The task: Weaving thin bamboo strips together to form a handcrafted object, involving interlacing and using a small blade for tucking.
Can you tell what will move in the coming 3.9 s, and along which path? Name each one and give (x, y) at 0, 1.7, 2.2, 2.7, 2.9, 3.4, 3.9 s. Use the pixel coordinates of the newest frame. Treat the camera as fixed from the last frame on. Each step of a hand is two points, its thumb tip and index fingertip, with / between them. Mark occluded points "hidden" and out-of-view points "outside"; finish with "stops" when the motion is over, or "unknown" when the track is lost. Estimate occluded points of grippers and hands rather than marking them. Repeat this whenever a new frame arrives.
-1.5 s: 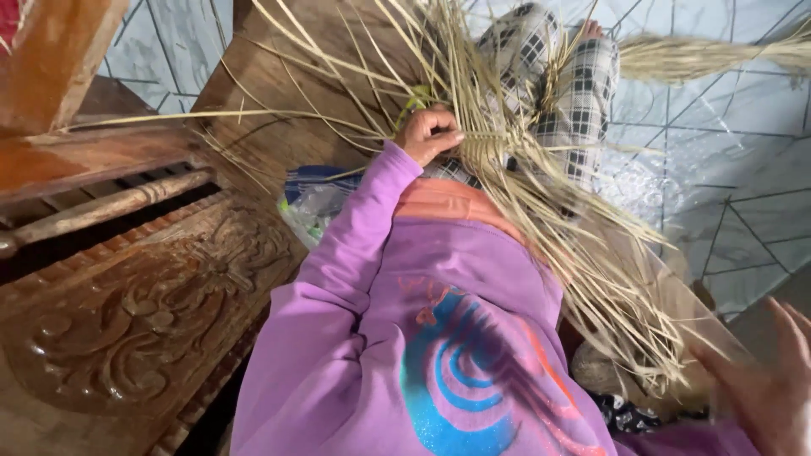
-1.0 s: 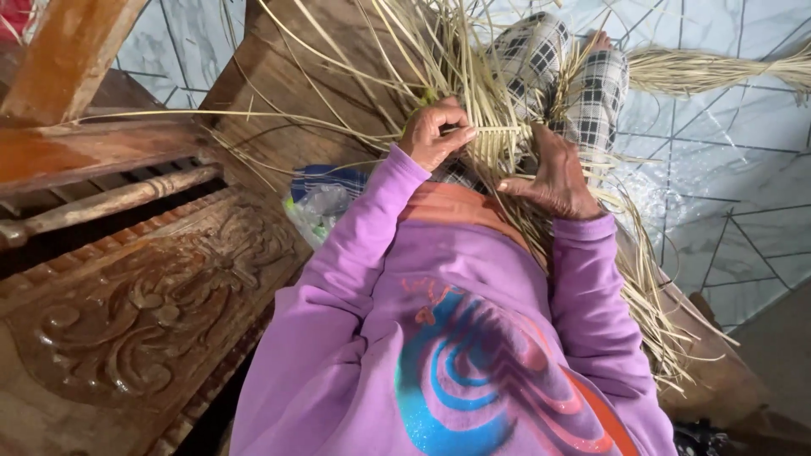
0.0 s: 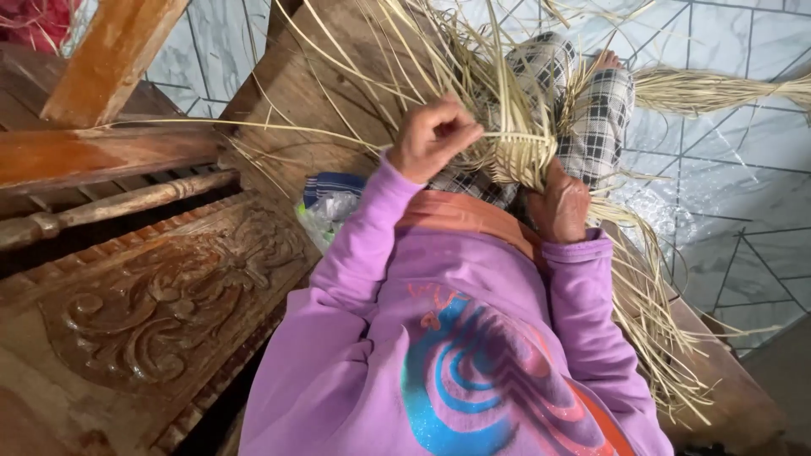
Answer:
partly woven bamboo strip bundle: (517, 152) (505, 212) (521, 211) (522, 216) (523, 217) (518, 231) (491, 250)
left hand: (482, 130)/(475, 134) (371, 157)/(397, 127) (403, 221)/(418, 210) (411, 173)/(425, 224) (413, 173)/(424, 228) (383, 191)/(400, 187) (425, 114)/(448, 131)
right hand: (535, 185)/(542, 179) (529, 244)/(538, 230) (537, 245)/(555, 233) (548, 255)/(557, 241) (552, 255)/(559, 242) (551, 265)/(557, 253) (535, 277)/(539, 265)

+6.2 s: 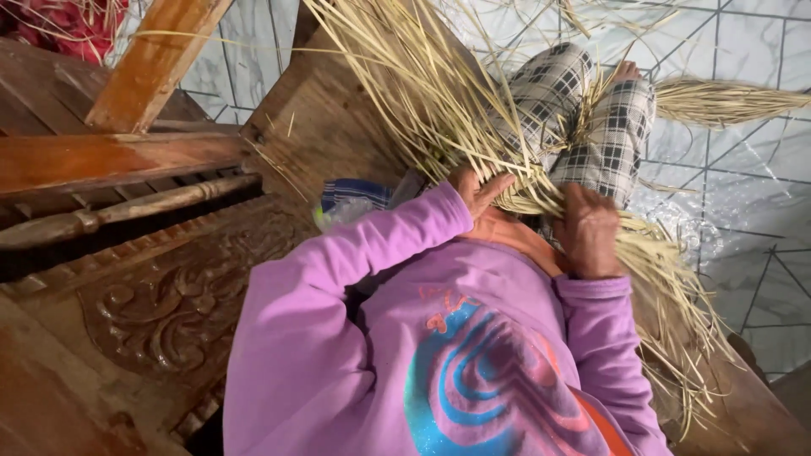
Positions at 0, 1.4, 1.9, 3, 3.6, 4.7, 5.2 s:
partly woven bamboo strip bundle: (526, 190) (517, 171) (524, 172) (520, 174) (525, 170) stops
left hand: (507, 187)/(482, 196) (510, 171)/(482, 174) (518, 178)/(506, 170) (506, 172)/(511, 159) (508, 173)/(493, 158) (528, 167)/(519, 157) (530, 168)/(502, 167)
right hand: (565, 197)/(565, 197) (489, 195)/(551, 138) (498, 191)/(545, 139) (497, 191)/(551, 140) (502, 189)/(557, 140) (502, 182)/(549, 141) (505, 183)/(548, 139)

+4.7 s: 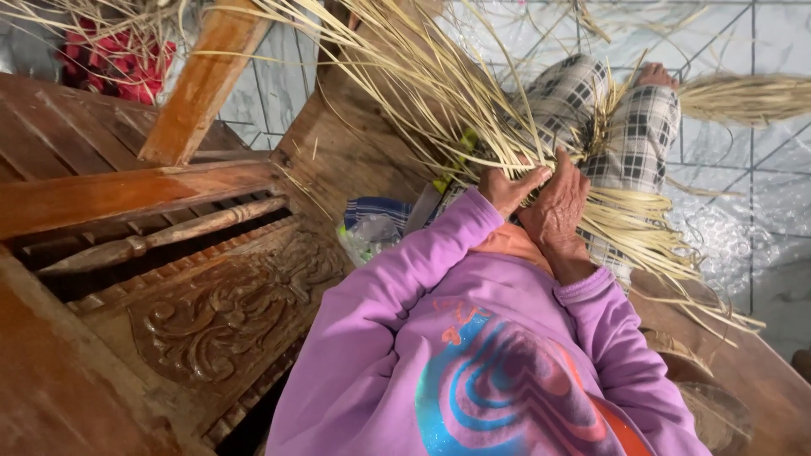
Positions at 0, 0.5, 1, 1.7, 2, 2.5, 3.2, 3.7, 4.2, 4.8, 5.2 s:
partly woven bamboo strip bundle: (539, 177) (537, 173) (534, 174) (534, 175) (544, 171) (553, 190) (553, 183) (555, 173) (550, 174) (555, 162) (554, 164)
left hand: (544, 173)/(535, 164) (543, 174)/(517, 175) (496, 161)/(532, 167) (499, 168)/(530, 162) (531, 157)/(529, 151) (540, 180)/(528, 186) (502, 179)/(540, 172) (531, 168)/(551, 167) (526, 184)/(543, 169) (547, 150)/(543, 149) (535, 157)/(532, 155)
right hand: (517, 190)/(560, 146) (520, 190)/(559, 145) (514, 192)/(560, 146) (511, 198)/(560, 146) (562, 220)/(583, 163) (745, 310)/(784, 300) (549, 224)/(566, 181) (539, 217)/(572, 169) (532, 226)/(562, 175) (533, 212)/(565, 161) (522, 202)/(585, 140)

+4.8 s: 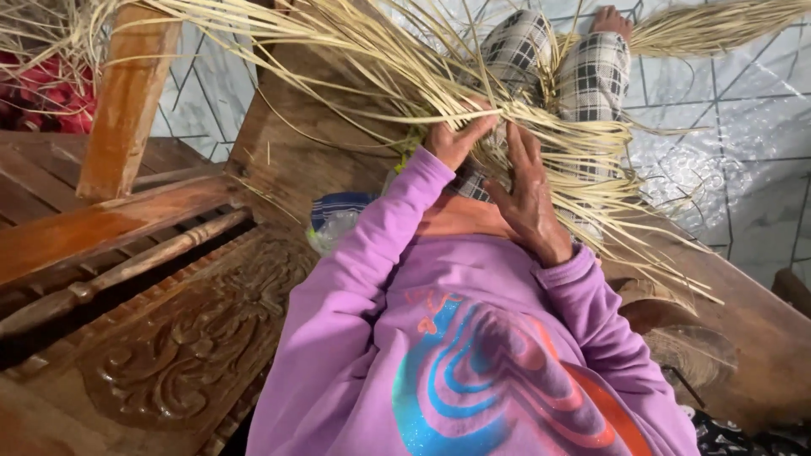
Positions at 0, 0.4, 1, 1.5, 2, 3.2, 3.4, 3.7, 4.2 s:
left hand: (488, 116)/(485, 115) (478, 125)/(476, 123) (487, 139)/(477, 133) (474, 112)/(472, 111) (480, 127)/(464, 112) (446, 121)/(486, 109) (482, 137)/(475, 128) (468, 140)/(461, 130) (481, 130)/(471, 123)
right hand: (483, 183)/(504, 124) (472, 174)/(522, 98) (474, 157)/(517, 94) (456, 151)/(514, 94) (453, 152)/(509, 94) (460, 158)/(507, 98) (458, 159)/(505, 98) (456, 160)/(505, 97) (466, 161)/(505, 99)

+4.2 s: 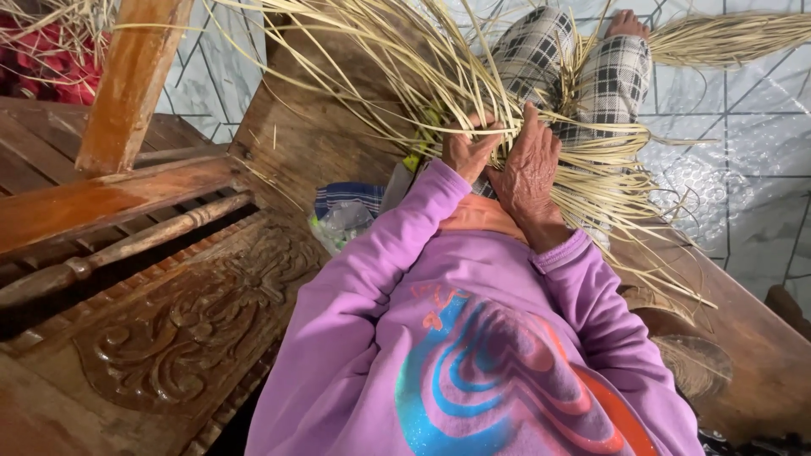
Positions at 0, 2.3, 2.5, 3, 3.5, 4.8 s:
partly woven bamboo strip bundle: (504, 137) (525, 126) (517, 116) (485, 135) (489, 133) (495, 137)
left hand: (498, 131)/(488, 123) (497, 108)/(514, 107) (501, 94)/(519, 105) (441, 95)/(446, 117) (460, 121)/(440, 139) (467, 136)/(464, 143)
right hand: (482, 161)/(530, 102) (478, 160)/(526, 106) (462, 154)/(514, 101) (466, 154)/(520, 99) (461, 149)/(526, 98) (475, 152)/(528, 98)

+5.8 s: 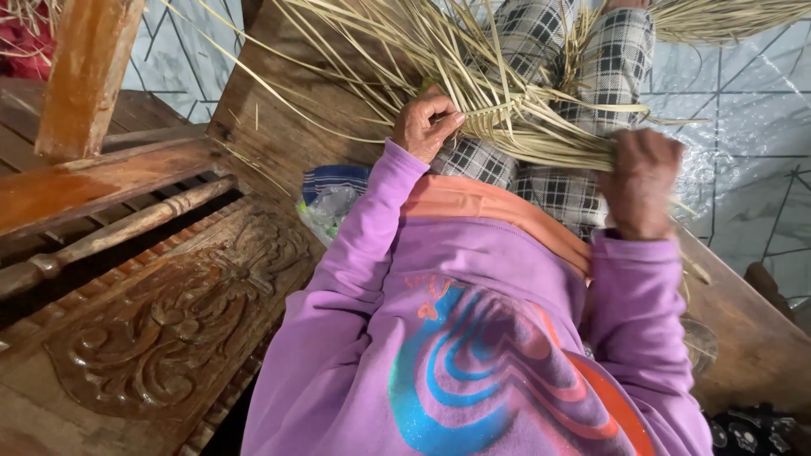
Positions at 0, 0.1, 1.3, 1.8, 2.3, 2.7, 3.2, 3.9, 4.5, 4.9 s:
left hand: (463, 116)/(454, 123) (463, 119)/(451, 125) (464, 122)/(456, 126) (463, 120)/(455, 125) (462, 119)/(459, 123) (471, 121)/(461, 128) (468, 110)/(453, 122) (480, 111)/(475, 119) stops
right hand: (607, 161)/(612, 137) (658, 153)/(674, 164) (524, 120)/(507, 96) (520, 117)/(518, 105) (519, 111)/(519, 101) (531, 103)/(521, 82) (532, 93)/(533, 44) (483, 130)/(501, 82) (486, 133)/(500, 85) (476, 137)/(501, 84)

